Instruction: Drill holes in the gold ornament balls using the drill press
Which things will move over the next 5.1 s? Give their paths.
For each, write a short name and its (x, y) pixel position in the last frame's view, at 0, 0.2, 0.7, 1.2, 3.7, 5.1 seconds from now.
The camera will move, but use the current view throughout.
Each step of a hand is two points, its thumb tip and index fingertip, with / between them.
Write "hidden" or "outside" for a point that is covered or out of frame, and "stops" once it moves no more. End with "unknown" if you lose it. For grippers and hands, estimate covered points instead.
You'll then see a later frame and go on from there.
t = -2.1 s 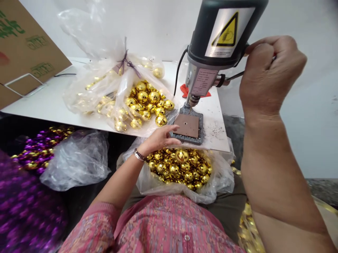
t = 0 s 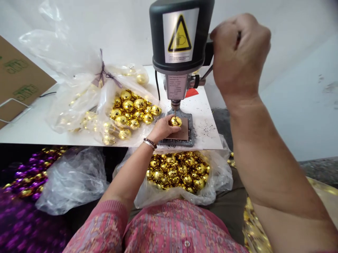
drill press feed lever with red grip: (210, 70) (213, 78) (209, 92) (206, 96) (212, 61) (208, 92)
gold ornament ball: (156, 110) (156, 110) (156, 110) (156, 110) (171, 121) (177, 123)
left hand: (180, 129)/(177, 118) (180, 129)/(178, 118) (180, 129)/(178, 118) (181, 129)/(179, 121) (176, 123)/(168, 119) (180, 130)/(177, 117)
right hand: (223, 28)/(209, 40) (217, 57)/(205, 53) (209, 93)/(207, 73) (208, 105)/(203, 89) (219, 15)/(201, 37) (210, 92)/(201, 78)

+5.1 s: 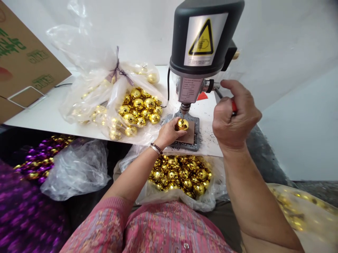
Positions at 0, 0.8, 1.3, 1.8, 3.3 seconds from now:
drill press feed lever with red grip: (222, 98) (225, 87) (228, 83) (228, 84) hidden
gold ornament ball: (155, 119) (155, 119) (155, 119) (157, 119) (182, 125)
left hand: (186, 133)/(183, 119) (185, 134)/(183, 123) (160, 133)/(160, 127) (158, 124)/(155, 118) (183, 131)/(181, 119)
right hand: (225, 98)/(216, 83) (241, 75)/(225, 66) (246, 63)/(228, 58) (246, 64)/(226, 58) unknown

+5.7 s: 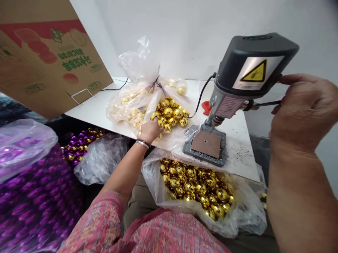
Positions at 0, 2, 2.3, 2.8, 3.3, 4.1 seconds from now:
drill press feed lever with red grip: (270, 103) (274, 103) (267, 114) (263, 117) (263, 116) (274, 105)
left hand: (161, 128)/(157, 122) (209, 144)/(209, 132) (209, 145)/(210, 133) (209, 144)/(210, 132) (210, 145)/(211, 135) (166, 125)/(163, 126)
right hand: (302, 89)/(275, 77) (292, 90)/(266, 78) (270, 116)/(259, 92) (264, 120)/(273, 95) (275, 119)/(274, 97) (297, 88)/(277, 76)

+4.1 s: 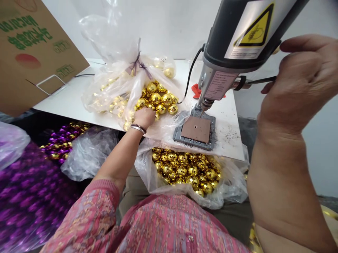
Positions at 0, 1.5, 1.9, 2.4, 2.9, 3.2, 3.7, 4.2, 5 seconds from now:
drill press feed lever with red grip: (265, 80) (268, 72) (263, 82) (260, 90) (254, 93) (252, 96) (266, 77) stops
left hand: (153, 113)/(151, 114) (195, 129)/(198, 116) (197, 129)/(199, 115) (197, 130)/(199, 115) (197, 130)/(199, 117) (197, 130)/(198, 118) (194, 136)/(196, 120) (168, 114)/(172, 109) (177, 115)/(177, 109)
right hand: (294, 56)/(273, 42) (301, 21)/(283, 57) (291, 63)/(261, 64) (269, 86)/(249, 80) (257, 98)/(248, 85) (252, 107)/(243, 94) (295, 43)/(265, 47) (295, 56)/(265, 52) (289, 55)/(262, 58)

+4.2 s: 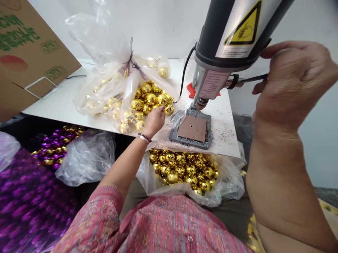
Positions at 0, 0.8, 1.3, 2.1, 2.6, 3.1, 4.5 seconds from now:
drill press feed lever with red grip: (257, 78) (256, 76) (259, 59) (257, 61) (258, 62) (260, 63) (241, 96)
gold ornament ball: hidden (171, 115) (174, 123) (182, 121) (190, 120) (193, 121) (194, 122)
left hand: (164, 115)/(168, 109) (173, 116)/(173, 109) (172, 123)/(174, 122) (185, 121)/(185, 118) (195, 121)/(194, 119) (197, 126)/(195, 119) (197, 127)/(195, 123)
right hand: (284, 55)/(255, 52) (278, 54)/(253, 58) (270, 25)/(264, 31) (285, 4)/(264, 27) unknown

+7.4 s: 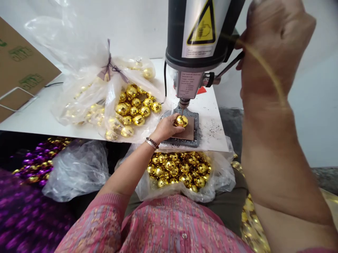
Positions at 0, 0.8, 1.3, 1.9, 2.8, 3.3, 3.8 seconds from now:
drill press feed lever with red grip: hidden (220, 93) (226, 82) (226, 77) (230, 63) stops
gold ornament ball: hidden hidden hidden (145, 112) (169, 119) (177, 120) (181, 121)
left hand: (182, 129)/(181, 115) (183, 129)/(181, 115) (183, 130)/(182, 119) (151, 118)/(154, 111) (168, 119)/(171, 117) (180, 123)/(179, 122) (185, 126)/(183, 119)

